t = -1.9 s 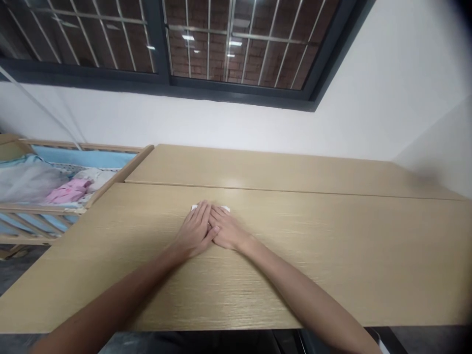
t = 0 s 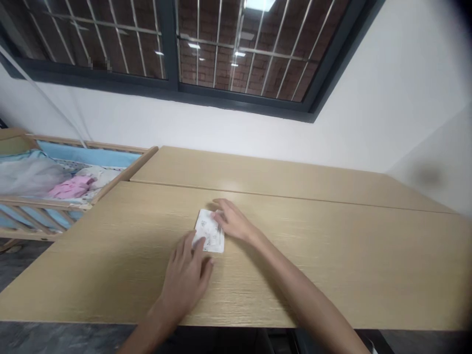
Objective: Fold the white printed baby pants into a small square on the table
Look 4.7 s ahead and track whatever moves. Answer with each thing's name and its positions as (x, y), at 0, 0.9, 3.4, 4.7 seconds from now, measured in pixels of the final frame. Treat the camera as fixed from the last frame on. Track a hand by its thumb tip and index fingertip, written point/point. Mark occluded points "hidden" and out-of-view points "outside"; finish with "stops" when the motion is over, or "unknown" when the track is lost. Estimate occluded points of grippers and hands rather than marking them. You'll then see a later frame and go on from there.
white printed baby pants: (209, 231) (209, 230) (208, 243) (209, 241)
left hand: (209, 258)/(207, 240) (204, 245)/(201, 236) (181, 188)/(178, 194) (275, 317)/(257, 311)
right hand: (212, 214)/(209, 204) (212, 220)/(211, 205) (241, 191)/(238, 187) (235, 197)/(239, 195)

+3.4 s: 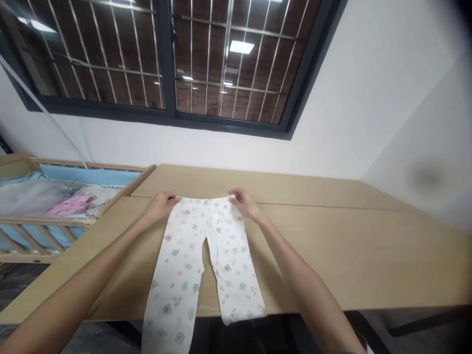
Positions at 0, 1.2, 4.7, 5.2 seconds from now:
white printed baby pants: (204, 246) (205, 245) (206, 253) (205, 236)
left hand: (179, 198)/(177, 203) (265, 305)/(250, 305) unknown
right hand: (231, 198)/(228, 195) (227, 206)/(231, 204) (220, 293)/(209, 296) (210, 213)/(212, 211)

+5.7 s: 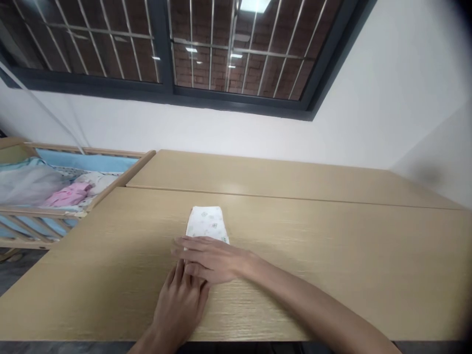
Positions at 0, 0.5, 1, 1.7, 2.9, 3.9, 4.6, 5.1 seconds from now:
white printed baby pants: (206, 230) (206, 239) (205, 234) (205, 217) (205, 215) (207, 220) (213, 225) (211, 224)
left hand: (203, 281)/(200, 266) (203, 279)/(198, 257) (185, 264)/(196, 259) (194, 217)/(188, 222) (205, 231)/(196, 209) (193, 220)/(199, 217) (204, 231)/(202, 219) (203, 232)/(203, 225)
right hand: (187, 268)/(172, 250) (200, 218)/(194, 205) (213, 246)/(209, 227) unknown

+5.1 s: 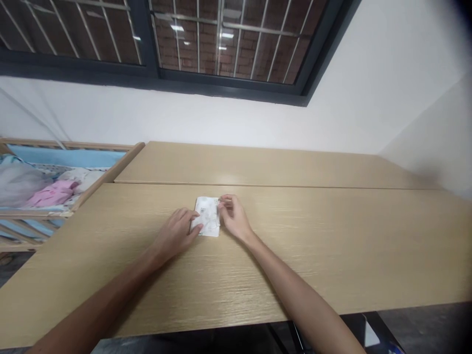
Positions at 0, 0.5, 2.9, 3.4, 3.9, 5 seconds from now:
white printed baby pants: (207, 216) (208, 210) outside outside (183, 295) (207, 238)
left hand: (198, 225)/(199, 218) (218, 257)/(218, 236) unknown
right hand: (220, 205)/(221, 198) (201, 228)/(190, 217) (82, 337)/(97, 333) outside/(138, 344) (226, 249)/(223, 247) (233, 187)/(230, 185)

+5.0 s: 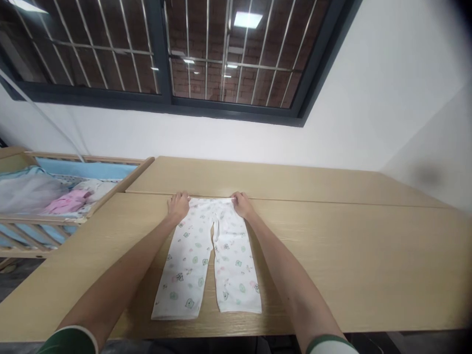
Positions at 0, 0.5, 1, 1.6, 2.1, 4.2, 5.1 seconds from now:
white printed baby pants: (207, 251) (209, 243) (208, 246) (191, 255) (183, 256) (197, 270) (201, 236)
left hand: (189, 198)/(187, 197) (267, 303)/(247, 293) (256, 301)/(248, 309) (166, 294)/(154, 327) (169, 322)/(168, 295) unknown
right hand: (234, 200)/(231, 198) (234, 199)/(232, 197) (234, 197)/(236, 195) (195, 194)/(197, 189) (149, 226)/(153, 212) (218, 321)/(204, 321) (186, 281)/(171, 257)

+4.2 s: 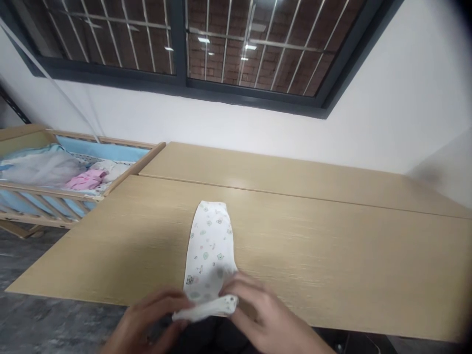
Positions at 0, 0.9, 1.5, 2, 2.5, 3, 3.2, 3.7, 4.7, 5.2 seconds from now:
white printed baby pants: (209, 256) (213, 224) (211, 234) (211, 229) (214, 225) (215, 218) stops
right hand: (228, 304)/(215, 303) (199, 264)/(184, 241) (210, 217)/(203, 204) (222, 251)/(217, 231) (232, 234)/(223, 232) (231, 211)/(233, 208) (231, 212)/(234, 209) (220, 223)/(220, 203) (227, 226)/(232, 206) unknown

